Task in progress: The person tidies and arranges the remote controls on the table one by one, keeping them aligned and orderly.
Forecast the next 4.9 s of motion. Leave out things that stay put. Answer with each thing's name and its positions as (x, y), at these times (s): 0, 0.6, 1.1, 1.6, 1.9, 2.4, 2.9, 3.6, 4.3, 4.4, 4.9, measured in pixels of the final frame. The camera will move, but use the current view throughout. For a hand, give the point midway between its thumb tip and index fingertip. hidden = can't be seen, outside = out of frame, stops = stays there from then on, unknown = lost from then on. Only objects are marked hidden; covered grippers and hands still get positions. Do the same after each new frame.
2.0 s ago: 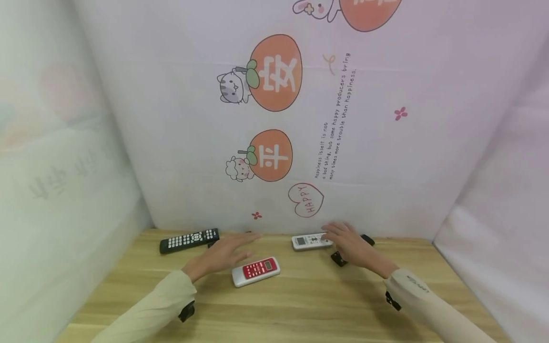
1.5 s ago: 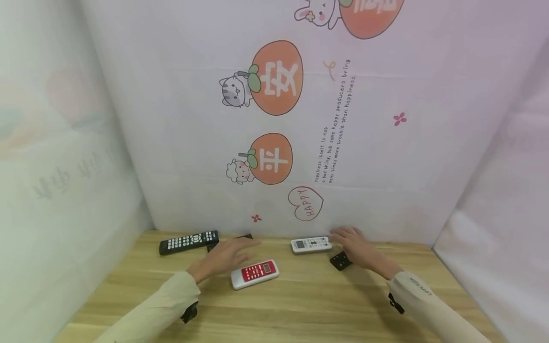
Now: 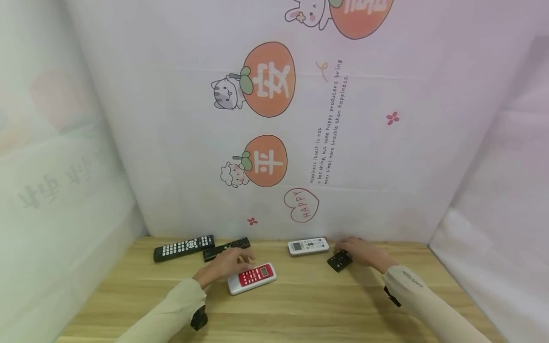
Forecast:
long black remote: (349, 256) (351, 255) (353, 259) (354, 261) (351, 264) (341, 260) (339, 267) (328, 279) (319, 293) (317, 296) (310, 301)
left hand: (259, 264) (260, 270) (259, 271) (253, 273) (252, 273) (253, 272) (252, 270) (252, 265) stops
right hand: (347, 255) (344, 256) (342, 255) (344, 251) (345, 249) (342, 242) (341, 245) (333, 258) (325, 268) (323, 271) (318, 275)

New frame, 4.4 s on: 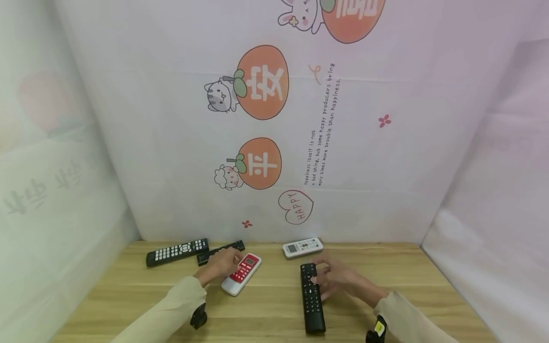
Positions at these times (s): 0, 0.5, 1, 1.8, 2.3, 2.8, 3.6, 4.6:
long black remote: (312, 297) (306, 303) (305, 309) stops
right hand: (318, 273) (313, 277) (311, 285) (311, 289) (314, 287) (317, 271) (317, 253) (303, 254)

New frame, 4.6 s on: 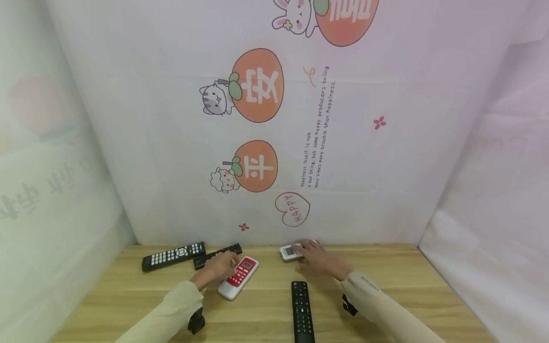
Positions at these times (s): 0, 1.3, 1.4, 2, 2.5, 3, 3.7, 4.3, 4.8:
white remote: (300, 251) (302, 260) (303, 260) (310, 259) (314, 264) (322, 273) (327, 303) stops
right hand: (301, 256) (303, 255) (303, 255) (311, 253) (317, 252) (325, 260) (330, 289) (332, 289) (318, 278)

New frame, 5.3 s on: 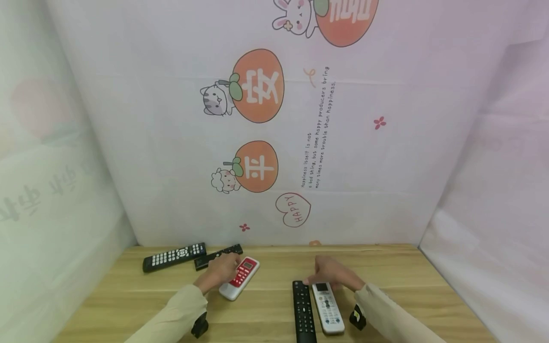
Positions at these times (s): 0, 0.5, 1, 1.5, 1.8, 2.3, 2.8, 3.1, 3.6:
right hand: (316, 278) (316, 273) (317, 272) (317, 270) (316, 270) (308, 272) (319, 269) (326, 272) (330, 277)

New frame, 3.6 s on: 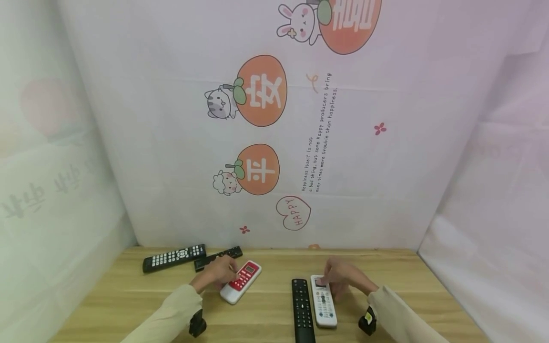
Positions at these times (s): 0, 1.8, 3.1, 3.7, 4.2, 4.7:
red and white remote: (241, 282) (243, 282) (243, 284) (252, 286) (262, 293) (266, 296)
left hand: (243, 275) (243, 277) (245, 276) (252, 271) (263, 278) (266, 282)

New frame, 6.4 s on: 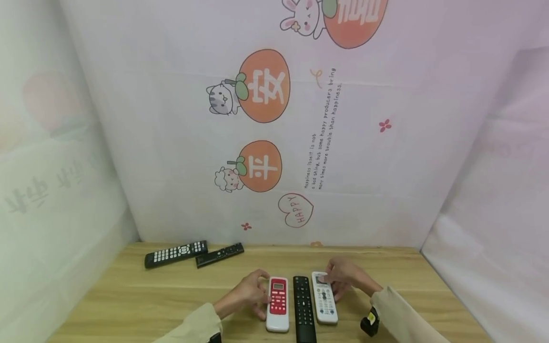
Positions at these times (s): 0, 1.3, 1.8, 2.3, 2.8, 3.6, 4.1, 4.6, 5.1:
slim black remote: (220, 254) (220, 254) (220, 254) (220, 254) (220, 255) (227, 265) (231, 270) (231, 278) (233, 279)
left hand: (275, 290) (264, 279) (250, 264) (233, 255) (228, 251) (235, 266) (238, 266) (238, 269) (238, 271)

